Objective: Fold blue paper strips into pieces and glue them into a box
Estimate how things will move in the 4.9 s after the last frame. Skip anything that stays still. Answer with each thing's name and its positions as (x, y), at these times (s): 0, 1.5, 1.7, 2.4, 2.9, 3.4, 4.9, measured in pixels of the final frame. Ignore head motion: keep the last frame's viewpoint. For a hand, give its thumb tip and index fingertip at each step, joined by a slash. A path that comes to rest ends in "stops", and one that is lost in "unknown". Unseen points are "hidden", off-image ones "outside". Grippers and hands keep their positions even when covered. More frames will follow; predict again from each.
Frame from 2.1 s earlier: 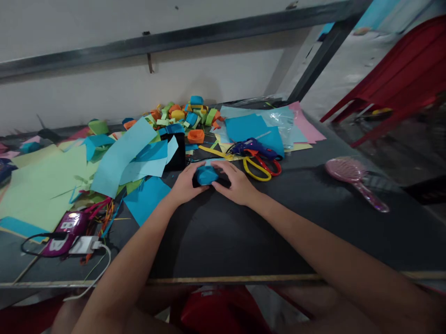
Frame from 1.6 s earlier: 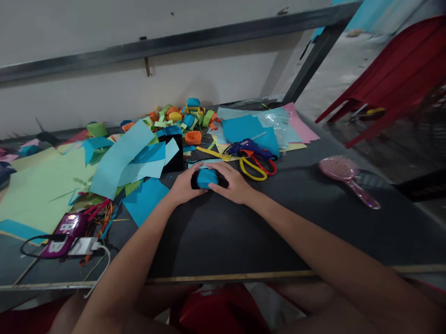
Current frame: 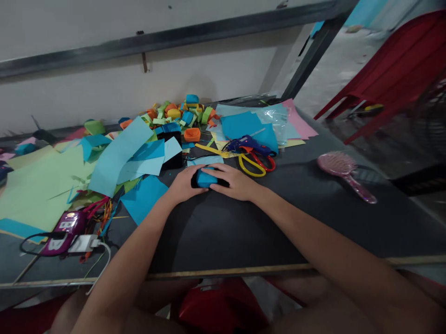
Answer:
light blue paper strips: (125, 155) (125, 155) (125, 155) (131, 145) (159, 152) (163, 149) (158, 152)
dark blue glue gun: (247, 144) (247, 144) (247, 144) (247, 144) (254, 136) (253, 135) (257, 136)
left hand: (208, 189)/(207, 165) (214, 197)/(206, 158) (213, 202)/(206, 157) (118, 158)/(92, 150) (161, 168)/(158, 170) (170, 165)/(164, 153) (208, 186)/(205, 160)
right hand: (211, 186)/(201, 171) (213, 187)/(205, 173) (214, 189)/(205, 175) (249, 149)/(258, 129) (263, 147)/(266, 139) (254, 150)/(271, 131) (220, 173)/(210, 161)

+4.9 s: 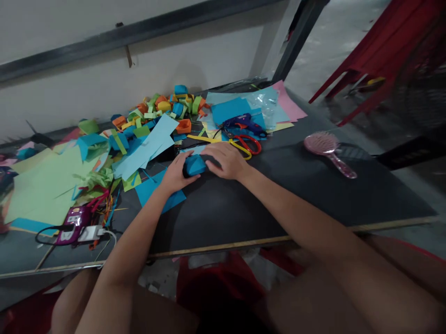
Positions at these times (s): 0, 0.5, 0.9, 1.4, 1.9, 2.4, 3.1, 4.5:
light blue paper strips: (148, 147) (148, 147) (148, 147) (148, 147) (148, 147) (153, 145) (101, 138) (153, 127)
left hand: (199, 176)/(194, 151) (203, 180)/(196, 149) (203, 181)/(198, 153) (202, 178)/(199, 154) (203, 177)/(199, 154) (167, 158)/(166, 160) (127, 153)/(110, 142) (152, 160)/(154, 149)
right hand: (208, 163)/(199, 153) (202, 175)/(193, 158) (202, 181)/(195, 163) (203, 179)/(195, 168) (205, 173)/(197, 165) (205, 172)/(197, 159) (204, 174)/(196, 157) (203, 175)/(194, 164)

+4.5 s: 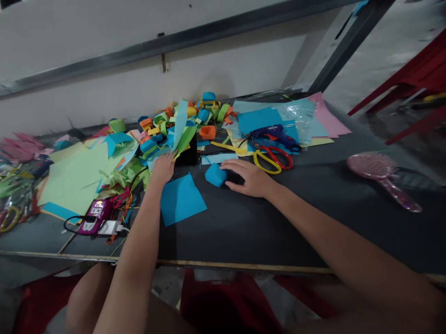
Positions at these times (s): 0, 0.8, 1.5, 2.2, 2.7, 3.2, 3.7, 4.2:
light blue paper strips: (179, 128) (180, 125) (193, 156) (193, 156) (193, 156) (203, 151) (180, 125) (172, 126)
dark blue glue gun: (272, 135) (272, 135) (272, 135) (272, 135) (272, 135) (272, 135) (272, 135) (253, 134)
left hand: (173, 160)/(176, 150) (170, 156)/(174, 142) (139, 160)/(132, 151) (143, 156)/(137, 149) (147, 149)/(145, 140) (193, 164)/(186, 145) (157, 149)/(152, 141) (163, 153)/(150, 132)
right hand: (226, 182)/(218, 169) (227, 181)/(219, 168) (227, 182)/(218, 167) (227, 182)/(218, 167) (228, 181)/(218, 167) (226, 183)/(218, 166) (265, 143)/(262, 139) (258, 148)/(261, 145)

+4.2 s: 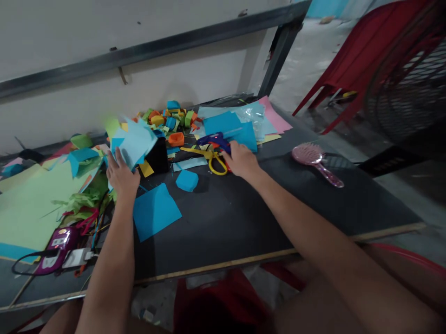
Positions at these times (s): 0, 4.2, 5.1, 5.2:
light blue paper strips: (136, 142) (161, 156) stops
dark blue glue gun: (215, 141) (218, 153) stops
purple marker: hidden hidden (238, 102) (231, 88)
white marker with red cap: hidden (227, 128) (234, 96) (230, 93)
left hand: (134, 168)/(117, 149) (148, 177)/(148, 163) stops
right hand: (223, 153)/(226, 149) (228, 135)/(232, 135) (225, 93)/(238, 97) (225, 96)/(235, 96)

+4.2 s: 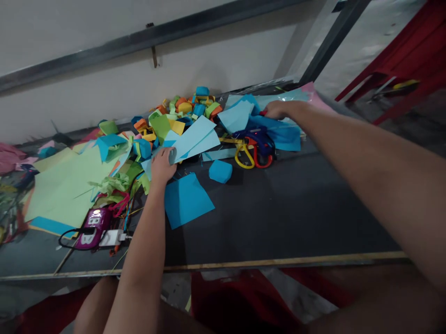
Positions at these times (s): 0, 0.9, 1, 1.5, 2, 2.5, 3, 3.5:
purple marker: hidden (287, 80) (281, 62) (228, 102) (229, 102) (246, 158) (235, 155) (254, 168)
white marker with red cap: (263, 113) (282, 73) (278, 69) (269, 83) (259, 99) (248, 116) stops
left hand: (174, 163)/(173, 148) (173, 163)/(170, 149) (173, 163)/(171, 150) (173, 164)/(169, 150) (192, 161)/(188, 144) (233, 187)/(233, 166) (240, 173)/(231, 158) (232, 174)/(230, 161)
right hand: (263, 122)/(269, 122) (270, 70)/(290, 73) (270, 74)/(286, 71) (234, 103)/(234, 100) (224, 102)/(234, 104) (241, 160)/(239, 153) (238, 159)/(233, 152) (247, 161)/(244, 169)

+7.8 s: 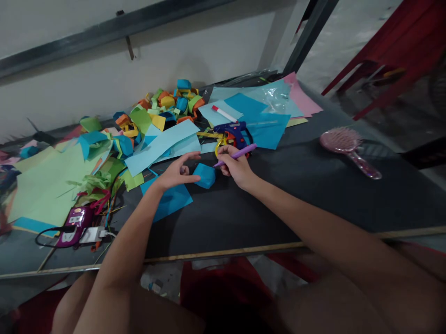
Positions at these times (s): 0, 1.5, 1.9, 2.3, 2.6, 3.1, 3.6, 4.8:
purple marker: (237, 154) (228, 154) (229, 157) (227, 156) (237, 152) stops
left hand: (200, 178)/(203, 155) (218, 184)/(206, 166) (218, 184)/(207, 167) (218, 183)/(206, 167) (217, 184)/(206, 167) (217, 183)/(208, 165) (216, 181)/(206, 164) (213, 181)/(205, 164)
right hand: (216, 155)/(221, 154) (211, 155)/(224, 160) (213, 158)/(226, 162) (213, 158)/(225, 162) (220, 152)/(232, 157) (220, 155)/(231, 159) stops

